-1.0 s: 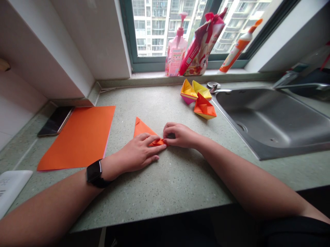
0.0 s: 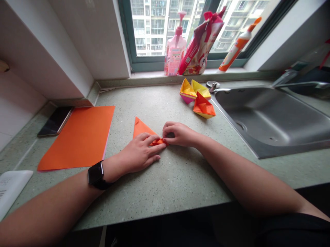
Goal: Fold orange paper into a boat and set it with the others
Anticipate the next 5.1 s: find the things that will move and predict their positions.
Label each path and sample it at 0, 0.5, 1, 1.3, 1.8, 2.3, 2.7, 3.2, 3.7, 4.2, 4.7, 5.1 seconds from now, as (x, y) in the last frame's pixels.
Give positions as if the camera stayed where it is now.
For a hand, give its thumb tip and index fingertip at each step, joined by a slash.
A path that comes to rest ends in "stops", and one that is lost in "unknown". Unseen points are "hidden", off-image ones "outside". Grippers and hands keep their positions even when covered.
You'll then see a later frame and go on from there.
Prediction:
left hand: (160, 157)/(165, 146) (162, 161)/(166, 146) (159, 160)/(165, 146) (159, 159)/(164, 145) (158, 158)/(165, 148) (158, 159)/(164, 153) (157, 155)/(164, 149) (157, 157)/(164, 146) (157, 158)/(164, 148) (158, 158)/(164, 148) stops
right hand: (163, 140)/(165, 141) (164, 140)/(164, 141) (163, 141)/(164, 141) (163, 141)/(164, 142) (166, 144)/(167, 145) (166, 147)/(164, 148) (164, 145)/(165, 146) stops

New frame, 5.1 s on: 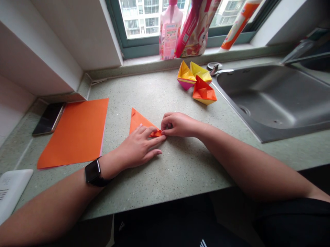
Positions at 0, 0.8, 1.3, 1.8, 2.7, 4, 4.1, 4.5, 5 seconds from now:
left hand: (160, 151)/(165, 138) (153, 141)/(153, 144) (155, 146)/(158, 140) (159, 151)/(164, 137) (153, 144)/(155, 142) (153, 145)/(156, 141) (154, 147)/(156, 141) (155, 146)/(156, 141) (152, 141)/(152, 144)
right hand: (163, 133)/(164, 134) (163, 133)/(164, 135) (162, 135)/(163, 131) (165, 135)/(165, 134) (160, 136)/(162, 133) (158, 138)/(166, 135) (159, 138)/(168, 136) (161, 138)/(169, 136) (164, 137)/(170, 134)

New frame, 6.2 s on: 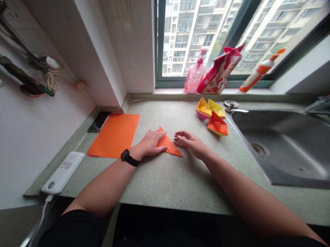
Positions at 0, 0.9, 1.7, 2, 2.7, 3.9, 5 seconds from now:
folded orange paper: (167, 143) (174, 149) (171, 147) (174, 150) (174, 151) (170, 148) (170, 147)
left hand: (167, 148)/(168, 134) (174, 156)/(174, 148) (179, 147)/(176, 140) (179, 146)/(178, 142) (179, 147)/(179, 146) (170, 149)/(172, 139) (163, 142)/(167, 140)
right hand: (176, 138)/(176, 136) (175, 145)/(176, 134) (174, 143)/(175, 136) (176, 141)/(178, 137) (178, 141)/(178, 135) (172, 148)/(175, 132) (182, 144)/(175, 137)

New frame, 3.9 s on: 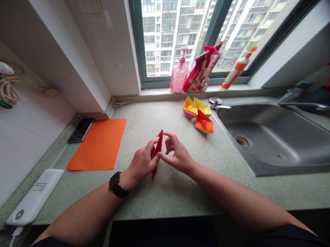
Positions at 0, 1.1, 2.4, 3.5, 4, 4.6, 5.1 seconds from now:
folded orange paper: (158, 152) (159, 151) (161, 159) (162, 162) (161, 156) (159, 152) (163, 151)
left hand: (158, 153)/(160, 143) (151, 146)/(155, 143) (156, 141)/(160, 142) (154, 139)/(153, 143) (157, 141)/(160, 144) (155, 139)/(153, 135) (163, 158)/(167, 149)
right hand: (159, 152)/(162, 135) (171, 146)/(163, 140) (166, 152)/(155, 148) (167, 152)/(157, 148) (169, 148)/(159, 143) (166, 144)/(163, 140) (168, 144)/(165, 141)

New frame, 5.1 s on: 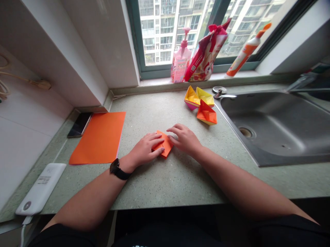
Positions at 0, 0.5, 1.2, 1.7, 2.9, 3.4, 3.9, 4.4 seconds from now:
folded orange paper: (163, 144) (162, 145) (161, 144) (163, 143) (158, 144) (157, 144) (155, 143) (158, 143)
left hand: (164, 150)/(168, 141) (164, 150)/(162, 134) (165, 152)/(163, 136) (164, 151)/(161, 136) (152, 138)/(156, 133) (150, 140)/(154, 134) (143, 150)/(147, 142) (164, 165)/(168, 146)
right hand: (169, 137)/(166, 134) (165, 145)/(161, 140) (163, 142)/(159, 133) (165, 137)/(160, 134) (160, 143)/(157, 135) (160, 143)/(157, 135) (159, 143)/(156, 135) (162, 141)/(156, 135)

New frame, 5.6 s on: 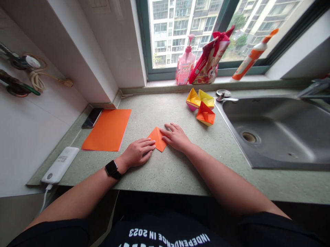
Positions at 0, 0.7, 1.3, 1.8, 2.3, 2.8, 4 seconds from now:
left hand: (150, 152)/(156, 149) (164, 144)/(161, 130) (156, 140)/(158, 129) (158, 149)/(158, 144) (157, 147)/(158, 145) (156, 142)/(157, 141) (154, 141)/(154, 144)
right hand: (162, 138)/(159, 131) (162, 138)/(160, 130) (165, 138)/(162, 131) (169, 135)/(165, 132) (164, 148)/(159, 141) (164, 140)/(160, 140) (167, 140)/(164, 142)

